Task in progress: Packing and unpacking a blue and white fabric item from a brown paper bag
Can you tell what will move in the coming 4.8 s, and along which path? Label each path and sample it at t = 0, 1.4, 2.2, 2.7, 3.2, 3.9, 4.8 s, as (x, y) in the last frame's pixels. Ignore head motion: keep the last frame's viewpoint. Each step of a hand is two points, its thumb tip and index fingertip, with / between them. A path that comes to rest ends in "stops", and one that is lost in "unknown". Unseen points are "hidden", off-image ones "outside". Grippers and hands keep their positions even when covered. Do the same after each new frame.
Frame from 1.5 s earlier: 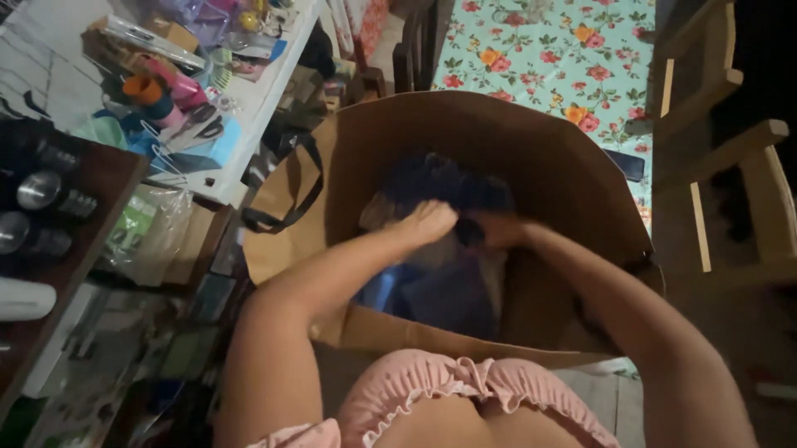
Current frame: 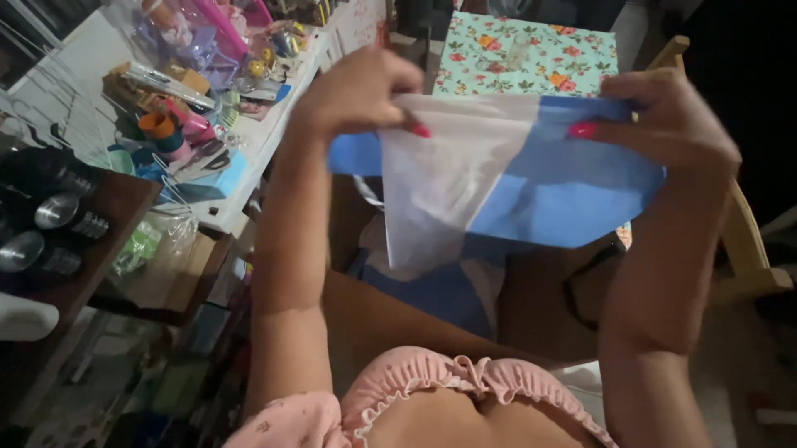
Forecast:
blue and white striped fabric flag: (498, 168) (523, 179) (526, 160) (514, 133) (531, 148) (481, 158) (505, 209)
left hand: (424, 131)/(411, 121) (578, 97)/(560, 28) (473, 52)/(505, 27) (432, 14)/outside (463, 139)/(428, 68) (408, 142)/(419, 99) (448, 191)/(450, 176)
right hand: (583, 135)/(612, 116) (609, 63)/(620, 65) (639, 130)/(671, 118) (639, 93)/(612, 87) (666, 38)/(609, 40) (541, 157)/(560, 105) (574, 162)/(573, 156)

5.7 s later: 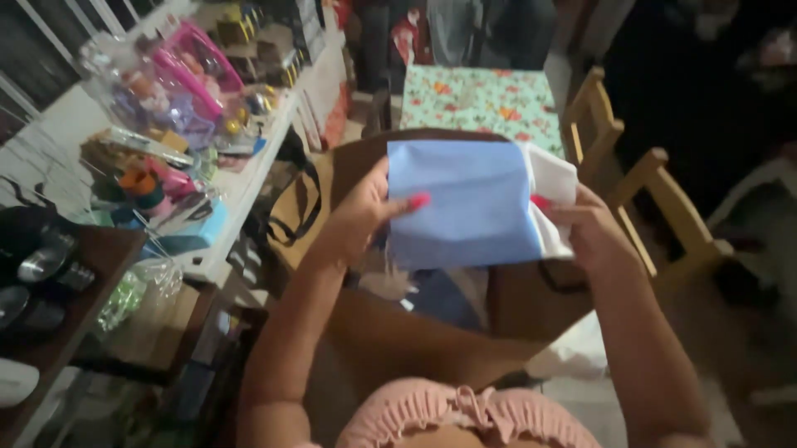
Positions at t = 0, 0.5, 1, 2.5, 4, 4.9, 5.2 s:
blue and white striped fabric flag: (478, 203) (504, 235) (404, 354) outside outside outside outside
left hand: (430, 195)/(418, 148) (470, 290)/(421, 189) outside/(272, 418) unknown
right hand: (540, 207)/(541, 179) (574, 230)/(572, 203) (467, 295)/(451, 268) outside outside outside outside

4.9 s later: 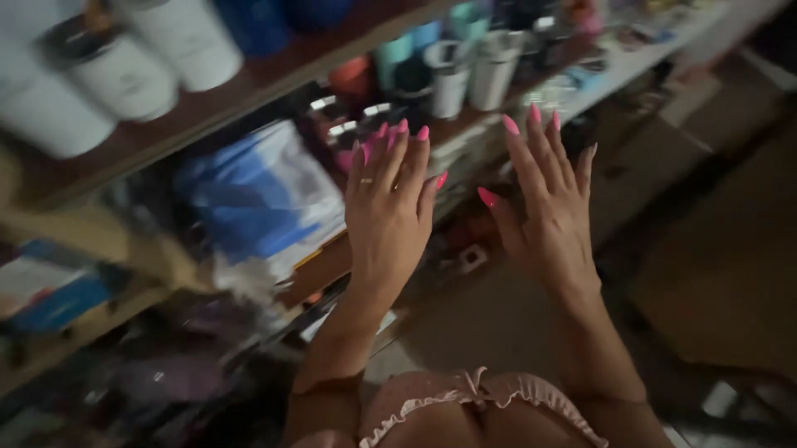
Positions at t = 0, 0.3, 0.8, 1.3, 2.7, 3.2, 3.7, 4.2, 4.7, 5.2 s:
blue and white striped fabric flag: hidden hidden hidden hidden (784, 268) outside outside outside outside outside
left hand: (442, 171)/(427, 133) (724, 184)/(742, 140) outside outside (773, 239)/(755, 240) outside outside outside outside outside
right hand: (488, 189)/(509, 125) (787, 223)/outside outside outside outside outside outside outside outside outside

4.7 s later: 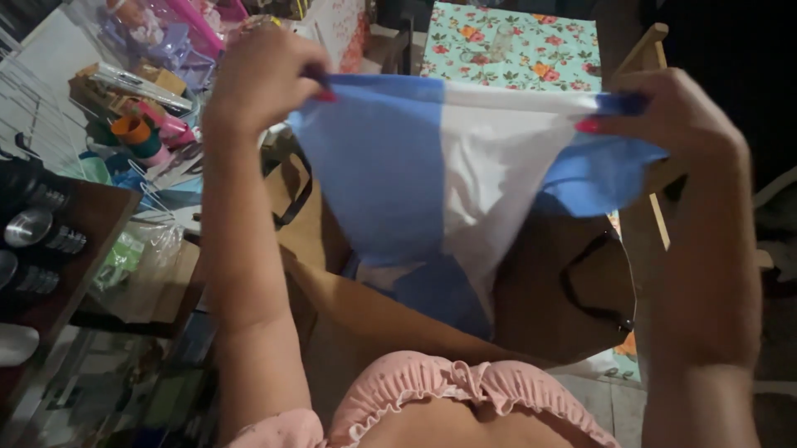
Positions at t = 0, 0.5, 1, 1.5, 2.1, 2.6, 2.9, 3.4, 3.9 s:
blue and white striped fabric flag: (467, 168) (457, 145) (454, 156) (456, 149) (441, 152) (489, 142) (505, 121) (485, 92) (487, 111)
left hand: (328, 89)/(331, 86) (227, 34)/(231, 31) (369, 13)/outside (490, 70)/(473, 28) (388, 38)/(406, 14) (370, 19)/(399, 25) (441, 93)/(430, 59) (403, 38)/outside (394, 45)/(391, 35)
right hand: (590, 130)/(601, 104) (681, 115)/(710, 84) (591, 52)/(601, 54) (498, 65)/(491, 19) (556, 107)/(566, 108) (572, 94)/(546, 111) (643, 30)/(581, 32) (564, 76)/(625, 9) (584, 83)/(603, 63)

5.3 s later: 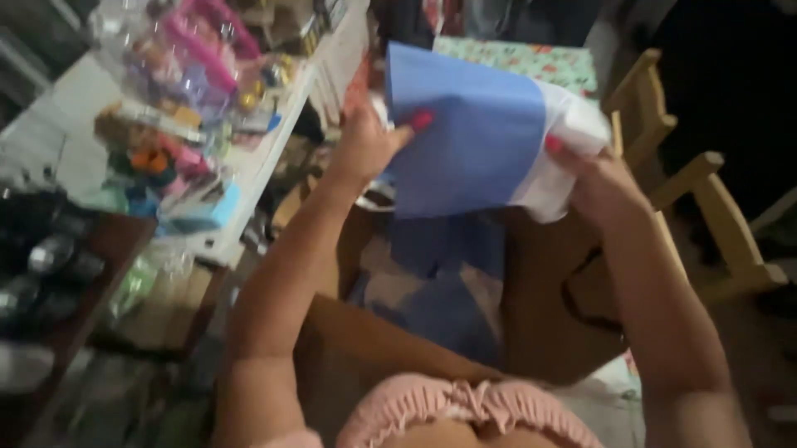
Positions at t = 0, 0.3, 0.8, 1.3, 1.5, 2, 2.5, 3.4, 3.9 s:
blue and white striped fabric flag: (488, 137) (504, 124) (503, 150) (485, 171) (455, 191) (255, 323) outside outside outside
left hand: (427, 120)/(419, 102) (449, 103)/(433, 111) (449, 151)/(428, 129) (420, 220)/(392, 198) (399, 259)/(352, 204) outside outside outside outside
right hand: (555, 147)/(560, 122) (573, 134)/(580, 106) (556, 178)/(562, 135) (530, 190)/(525, 168) (501, 210)/(492, 187) (268, 344)/(244, 305) outside outside outside

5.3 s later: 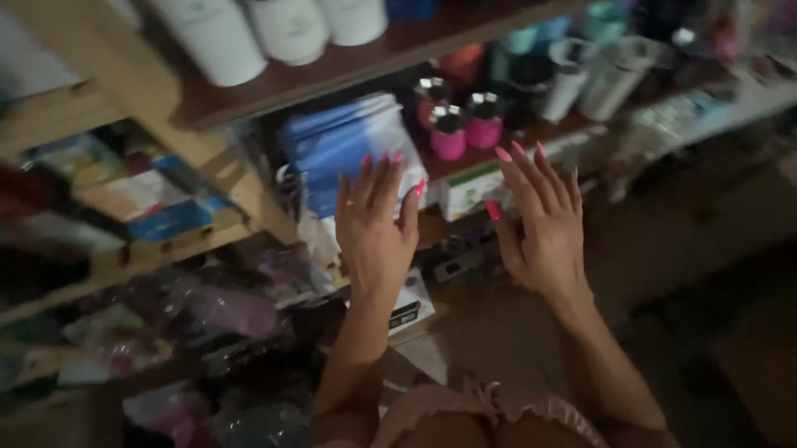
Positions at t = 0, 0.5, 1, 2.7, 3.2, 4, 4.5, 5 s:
left hand: (421, 183)/(403, 157) (733, 229)/(744, 191) outside outside outside outside outside outside
right hand: (491, 202)/(502, 150) outside outside outside outside outside outside outside

